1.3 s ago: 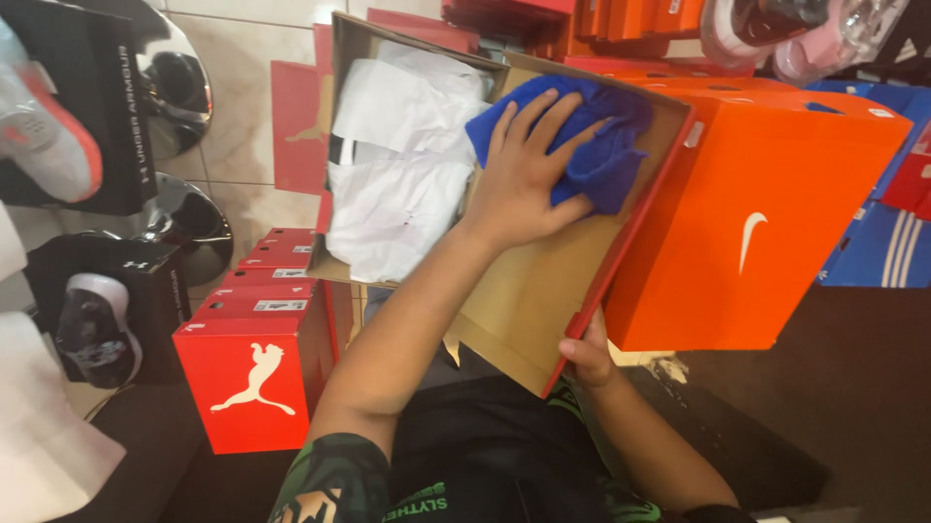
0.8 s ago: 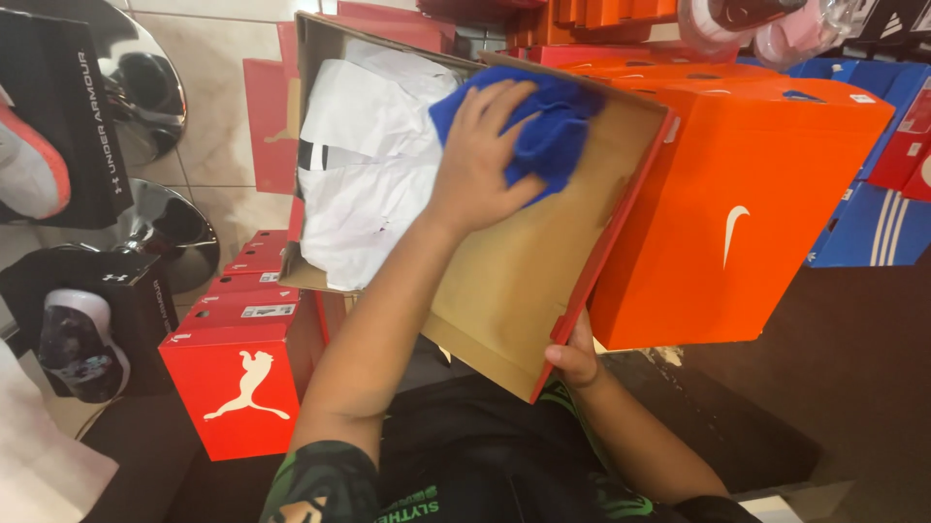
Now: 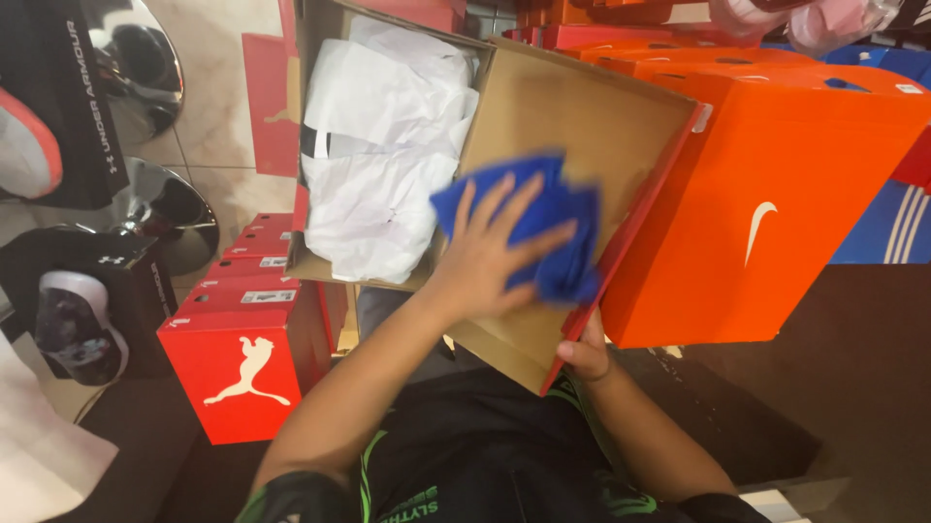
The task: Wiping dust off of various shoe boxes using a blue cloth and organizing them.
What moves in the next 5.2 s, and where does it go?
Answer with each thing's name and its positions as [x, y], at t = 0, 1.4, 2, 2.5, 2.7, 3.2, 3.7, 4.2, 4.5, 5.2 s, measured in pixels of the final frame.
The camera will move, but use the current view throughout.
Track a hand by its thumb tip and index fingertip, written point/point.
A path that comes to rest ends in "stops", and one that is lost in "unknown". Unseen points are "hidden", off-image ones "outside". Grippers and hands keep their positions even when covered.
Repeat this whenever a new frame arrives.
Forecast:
blue cloth: [541, 225] [368, 400] [385, 293] [384, 335] [386, 379] [447, 261] [442, 272] [446, 283] [454, 284] [413, 288]
red Puma shoe box with gold logo: [480, 189] [436, 146] [421, 102] [454, 83] [448, 179] [454, 192] [431, 234] [443, 242] [453, 244] [455, 104]
left hand: [547, 291]/[573, 232] [379, 366]/[374, 338] [337, 262]/[346, 241] [319, 316]/[347, 289] [343, 345]/[358, 324] [419, 243]/[432, 250] [421, 269]/[426, 269] [427, 289]/[439, 292] [436, 291]/[442, 295] [396, 285]/[387, 295]
right hand: [559, 348]/[562, 270] [311, 275]/[332, 190] [336, 26]/outside [325, 95]/[336, 53] [364, 181]/[359, 91] [428, 166]/[428, 149] [418, 198]/[414, 186] [418, 215]/[415, 207] [428, 215]/[427, 208] [395, 203]/[396, 203]

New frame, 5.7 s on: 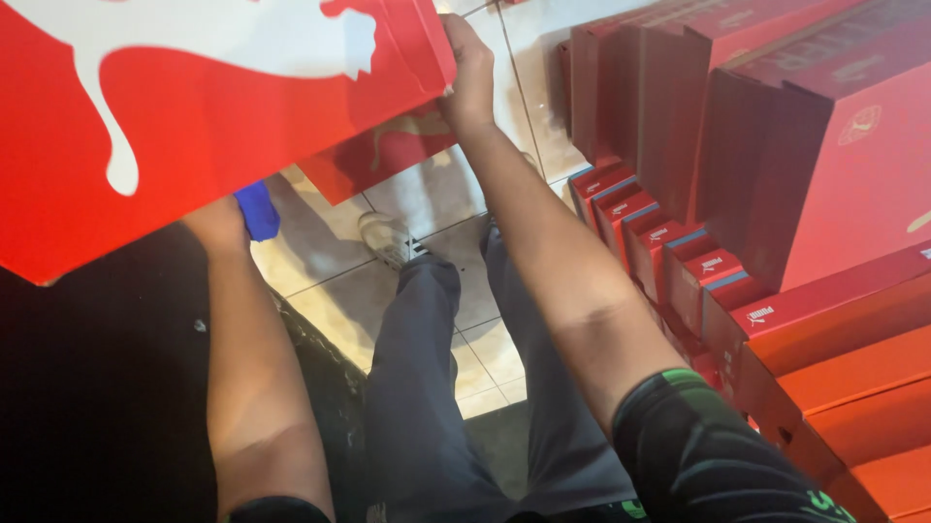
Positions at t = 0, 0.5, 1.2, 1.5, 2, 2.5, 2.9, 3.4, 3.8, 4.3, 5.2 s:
blue cloth: [258, 211] [299, 218] [770, 378] outside outside outside outside outside outside hidden hidden
left hand: [229, 137]/[176, 131] [266, 155]/[214, 156] [732, 355]/[754, 288] outside outside outside/[813, 6] outside outside outside unknown
right hand: [436, 54]/[421, 39] [481, 62]/[487, 71] [763, 396]/[771, 329] outside outside outside outside outside outside unknown

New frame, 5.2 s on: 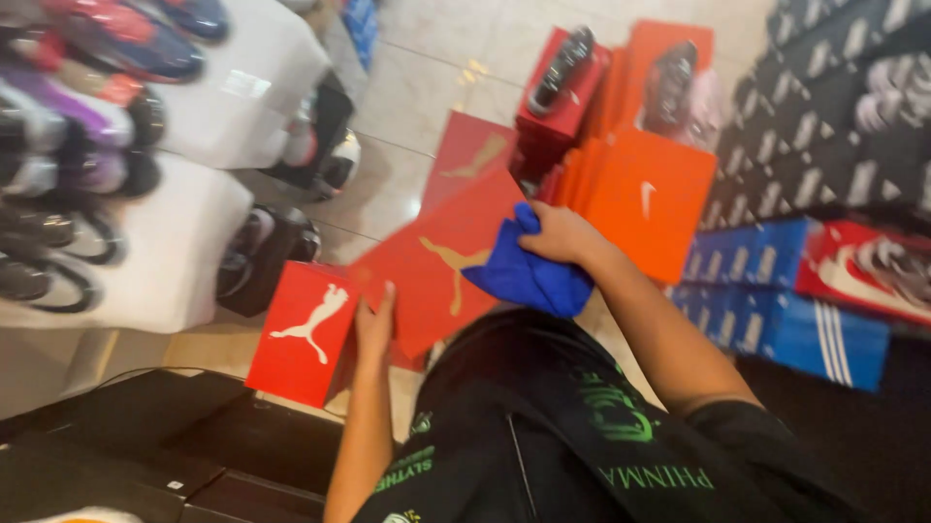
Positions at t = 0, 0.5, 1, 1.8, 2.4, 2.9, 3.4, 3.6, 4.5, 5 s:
blue cloth: [531, 272] [692, 290] [786, 246] [683, 196] [595, 180] [589, 191] [579, 197] [689, 166] [709, 181] [636, 172]
red Puma shoe box with gold logo: [444, 264] [614, 229] [625, 224] [610, 226] [637, 223] [646, 211] [643, 207] [637, 207] [628, 212] [629, 220]
left hand: [396, 280]/[379, 282] [560, 208]/[523, 200] [573, 202]/[548, 189] [558, 192]/[540, 169] [561, 176]/[546, 152] [569, 166]/[553, 137] [561, 136]/[570, 140] [564, 151]/[563, 138] [565, 165]/[559, 143] [579, 176]/[549, 146]
right hand: [517, 240]/[525, 210] [694, 251]/[702, 233] [767, 249]/[798, 222] [656, 199]/[681, 177] [582, 202]/[588, 163] [587, 215]/[589, 179] [576, 228]/[568, 192] [647, 183]/[660, 146] [666, 200]/[687, 161] [619, 150]/[624, 148]

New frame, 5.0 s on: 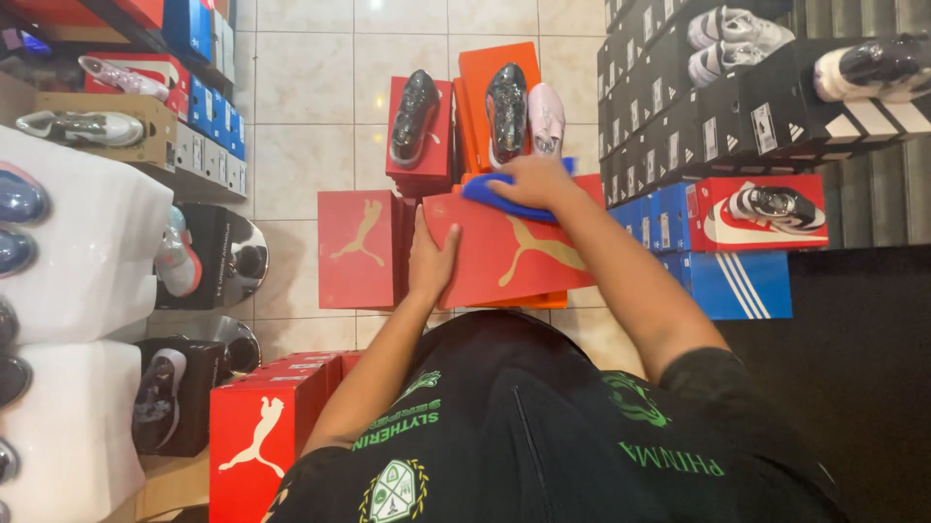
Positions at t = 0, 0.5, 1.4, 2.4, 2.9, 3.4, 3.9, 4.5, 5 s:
blue cloth: [509, 196] [540, 191] [464, 211] [581, 191] [487, 206] [482, 204] [566, 193] [583, 192] [498, 200]
right hand: [484, 185]/[492, 176] [509, 200]/[512, 183] [449, 218]/[449, 202] [554, 196]/[557, 180] [470, 211]/[469, 195] [463, 211]/[463, 200] [540, 198]/[537, 182] [555, 196]/[555, 185] [480, 207]/[478, 197]

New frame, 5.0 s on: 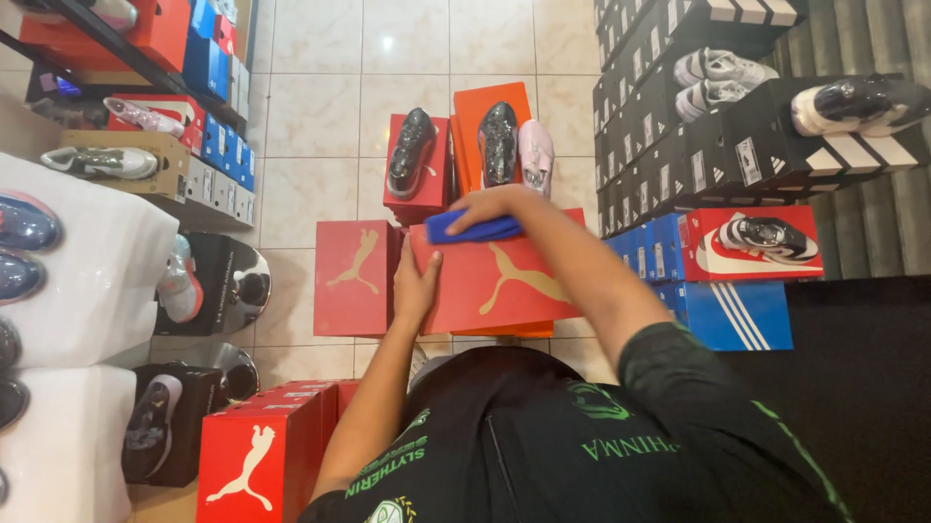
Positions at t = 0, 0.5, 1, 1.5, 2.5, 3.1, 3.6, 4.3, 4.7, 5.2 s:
blue cloth: [470, 228] [464, 231] [548, 228] [515, 256] [507, 266] [513, 237] [541, 238] [526, 233] [562, 231] [563, 235]
left hand: [440, 251]/[408, 234] [439, 254]/[409, 233] [437, 255]/[407, 235] [420, 250]/[405, 232] [420, 253]/[409, 229] [396, 247]/[411, 234] [434, 261]/[418, 233] [424, 258]/[407, 229] stops
right hand: [451, 235]/[453, 225] [443, 242]/[446, 229] [518, 221]/[527, 210] [499, 285]/[491, 250] [483, 294]/[478, 254] [479, 268]/[478, 230] [505, 267]/[510, 229] [496, 254]/[503, 215] [524, 253]/[535, 216] [528, 244]/[545, 208]

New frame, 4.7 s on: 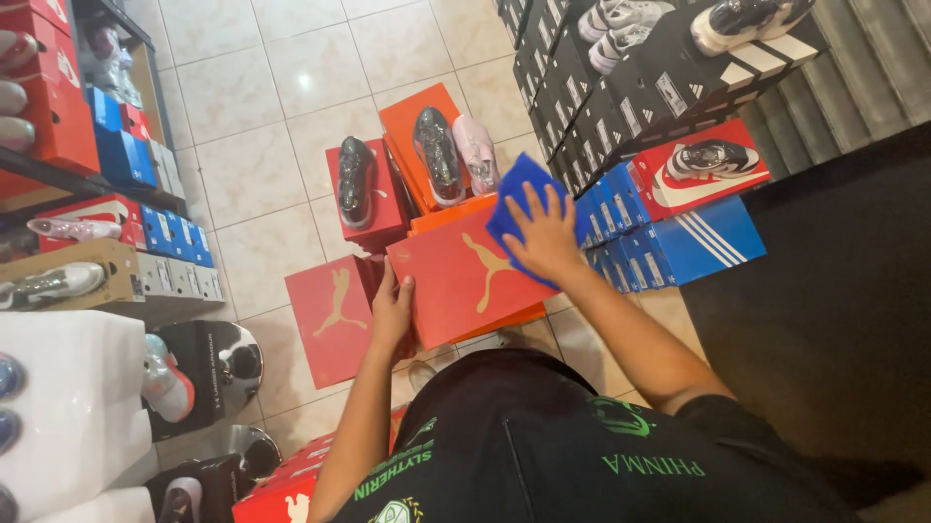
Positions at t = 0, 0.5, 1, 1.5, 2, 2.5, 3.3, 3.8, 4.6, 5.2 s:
blue cloth: [534, 211] [536, 214] [508, 221] [481, 230] [525, 215] [558, 239] [549, 215] [547, 213] [575, 268] [582, 276]
left hand: [408, 276]/[385, 254] [410, 277]/[387, 253] [414, 277]/[390, 252] [407, 273]/[394, 247] [399, 276]/[388, 248] [407, 272]/[373, 248] [432, 269]/[378, 252] stops
right hand: [504, 242]/[503, 204] [505, 232]/[511, 194] [479, 243]/[472, 208] [452, 253]/[441, 220] [496, 245]/[489, 209] [538, 246]/[551, 206] [538, 204]/[537, 186] [537, 201]/[536, 188] [558, 251]/[556, 239] [559, 266]/[561, 250]

